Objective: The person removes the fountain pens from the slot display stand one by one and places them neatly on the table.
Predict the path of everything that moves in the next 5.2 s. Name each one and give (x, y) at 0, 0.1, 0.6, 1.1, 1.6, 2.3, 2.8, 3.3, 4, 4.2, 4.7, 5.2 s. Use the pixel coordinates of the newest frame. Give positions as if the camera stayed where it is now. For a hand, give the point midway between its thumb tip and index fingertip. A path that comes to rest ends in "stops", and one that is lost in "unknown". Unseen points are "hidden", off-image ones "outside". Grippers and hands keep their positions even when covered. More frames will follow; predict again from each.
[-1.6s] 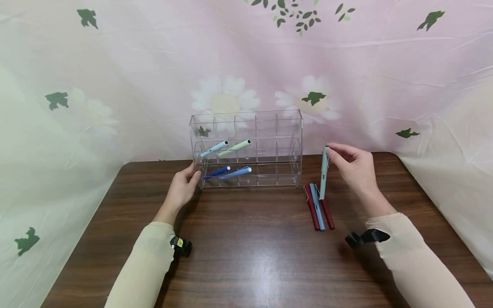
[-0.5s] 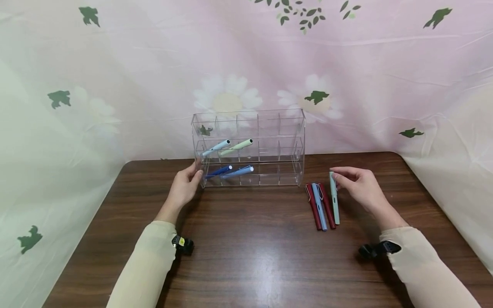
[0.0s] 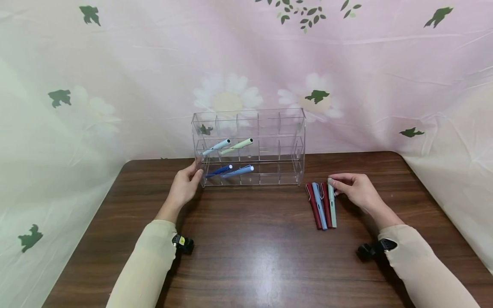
right hand: (335, 180) (335, 181) (333, 183) (331, 182) (335, 183) (337, 173) (328, 166) (311, 165) (290, 164) (287, 162) (272, 161) (258, 165)

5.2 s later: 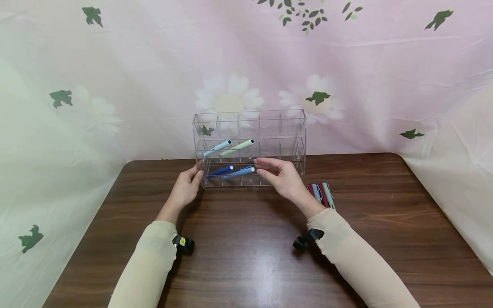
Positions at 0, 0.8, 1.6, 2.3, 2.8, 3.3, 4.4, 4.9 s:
sky blue fountain pen: (239, 173) (239, 173) (245, 167) (256, 158) (268, 160) (283, 164) (311, 173) (324, 180)
right hand: (259, 166) (251, 169) (261, 160) (276, 149) (287, 146) (300, 144) (323, 147) (334, 151)

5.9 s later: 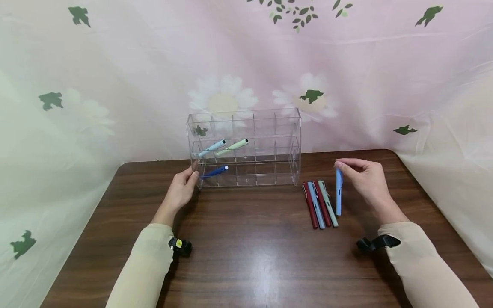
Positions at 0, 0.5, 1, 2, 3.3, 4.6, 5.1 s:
sky blue fountain pen: (339, 191) (334, 198) (334, 202) (335, 204) (323, 191) stops
right hand: (343, 164) (335, 173) (333, 179) (333, 180) (321, 151) (280, 141) (266, 139)

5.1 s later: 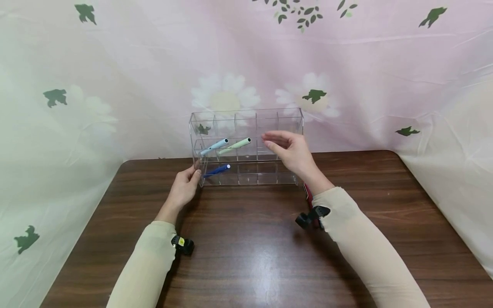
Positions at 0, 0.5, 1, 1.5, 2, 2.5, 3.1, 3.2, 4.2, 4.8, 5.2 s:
pale mint green fountain pen: (235, 146) (235, 146) (233, 145) (235, 145) (241, 140) (246, 136) (258, 131) (261, 131) (281, 132) (303, 147) (313, 156)
right hand: (268, 139) (257, 138) (247, 139) (250, 136) (259, 130) (268, 125) (282, 121) (285, 120) (306, 118) (323, 120) (328, 130)

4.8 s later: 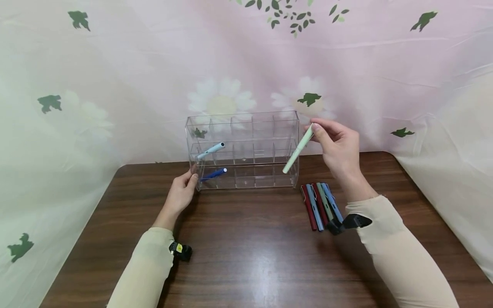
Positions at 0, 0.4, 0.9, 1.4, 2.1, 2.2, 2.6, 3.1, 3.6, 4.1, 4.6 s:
pale mint green fountain pen: (298, 150) (311, 158) (324, 170) (332, 178) (343, 193) (343, 195) (343, 200) (337, 203) stops
right hand: (317, 123) (323, 132) (334, 142) (339, 153) (343, 167) (343, 169) (343, 174) (340, 179) (338, 180) (342, 181) (341, 169)

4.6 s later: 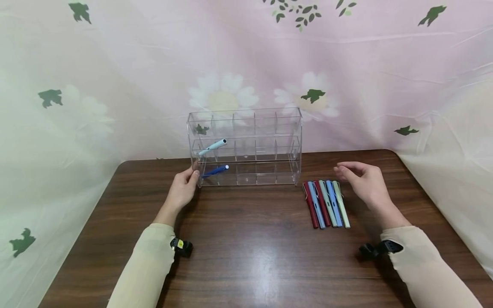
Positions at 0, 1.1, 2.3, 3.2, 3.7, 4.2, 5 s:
right hand: (344, 167) (310, 158) (272, 159) (240, 164) (232, 165) (226, 167) (228, 166)

